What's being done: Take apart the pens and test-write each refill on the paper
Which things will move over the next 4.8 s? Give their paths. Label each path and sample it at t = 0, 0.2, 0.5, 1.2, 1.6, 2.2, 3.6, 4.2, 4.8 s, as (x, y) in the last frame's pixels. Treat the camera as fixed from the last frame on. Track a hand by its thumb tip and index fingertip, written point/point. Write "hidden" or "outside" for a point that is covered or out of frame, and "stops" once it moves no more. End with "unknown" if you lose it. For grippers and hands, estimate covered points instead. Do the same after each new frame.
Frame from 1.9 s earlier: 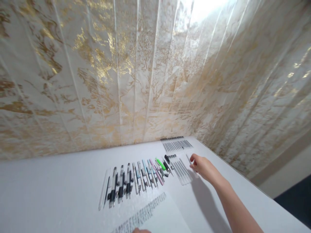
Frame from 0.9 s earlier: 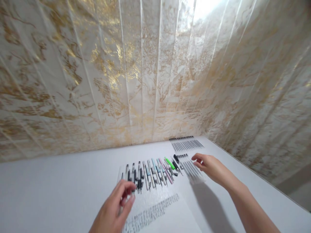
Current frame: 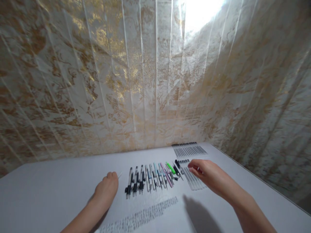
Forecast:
frosted clear pen barrel: (117, 179) (115, 183) (95, 203) (78, 207) outside (122, 221) outside (124, 207) (124, 211)
black ink refill: (110, 184) (107, 185) (102, 188) (85, 196) (107, 214) (148, 187) (128, 209) hidden hidden
small black pen end plug: (126, 190) (126, 190) (126, 190) (135, 186) (141, 183) hidden (152, 172) (145, 180) (144, 187)
left hand: (118, 182)/(115, 182) (116, 183)/(113, 184) (112, 174)/(109, 183) (106, 179)/(107, 180) (130, 189)/(129, 191) (141, 197)/(143, 200) (142, 192)/(143, 193) (137, 194)/(141, 198) (138, 199)/(145, 197)
right hand: (192, 169)/(189, 173) (184, 173)/(179, 177) (131, 197)/(130, 190) (125, 189)/(121, 189) (133, 173)/(134, 176) (161, 157)/(161, 164) (149, 175)/(148, 168) (144, 184)/(144, 182) (146, 191)/(140, 191)

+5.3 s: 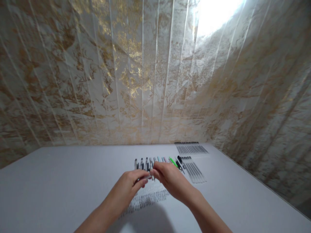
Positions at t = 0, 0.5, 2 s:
left hand: (148, 180)/(151, 184) (149, 180)/(151, 185) (150, 175)/(153, 178)

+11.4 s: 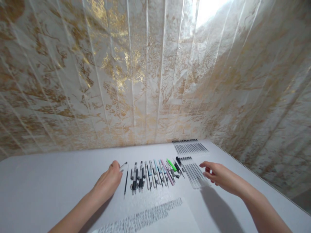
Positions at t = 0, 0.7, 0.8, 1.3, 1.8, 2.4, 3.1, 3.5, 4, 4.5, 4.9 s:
clear pen barrel with black grip: (119, 168) (118, 167) (125, 170) (134, 174) (154, 157) (143, 168) (167, 168) (161, 181) (159, 185) (157, 189) (157, 187)
black ink refill: (126, 184) (127, 173) (128, 171) (130, 196) (126, 180) (130, 181) (165, 159) (160, 182) (159, 186) (158, 191) (158, 189)
silver pen tip cone: (131, 188) (131, 188) (131, 188) hidden hidden hidden hidden (141, 178) (142, 182) (141, 187) (140, 185)
left hand: (118, 172)/(120, 173) (122, 168)/(122, 176) (130, 171)/(127, 181) (140, 178)/(141, 185) (126, 184)/(127, 190) (127, 182)/(130, 183) (126, 189)/(129, 193) (135, 174)/(135, 176) (135, 172)/(134, 178) (142, 181)/(139, 187) (141, 181)/(139, 187)
right hand: (205, 172)/(199, 170) (175, 182)/(168, 179) (159, 180)/(154, 173) (134, 171)/(136, 169) (165, 145)/(169, 151) (156, 160)/(159, 161) (170, 174)/(169, 171) (171, 184)/(169, 184) (171, 189)/(169, 191) (169, 190)/(170, 205) (170, 187)/(171, 201)

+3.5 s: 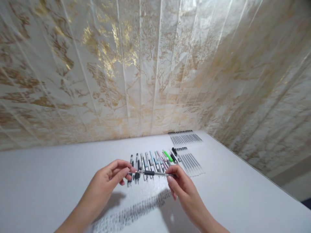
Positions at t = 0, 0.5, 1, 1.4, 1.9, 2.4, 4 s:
clear pen barrel with black grip: (158, 173) (157, 178) (154, 183) (154, 181) (155, 179) (168, 184) (186, 196)
black ink refill: (157, 173) (156, 178) (154, 183) (154, 181) (155, 179) (167, 184) (187, 198)
silver pen tip cone: (137, 171) (138, 175) (136, 180) (136, 179) (136, 178) (148, 188) (164, 196)
left hand: (130, 168)/(130, 170) (129, 166)/(129, 172) (138, 174)/(135, 180) (137, 174)/(134, 180) (136, 175)/(134, 180) (146, 187)/(146, 190) unknown
right hand: (168, 175)/(166, 175) (168, 180)/(166, 182) (166, 181)/(167, 194) (167, 178)/(168, 191) (167, 179)/(165, 183) (168, 181)/(165, 183) (167, 196)/(169, 203)

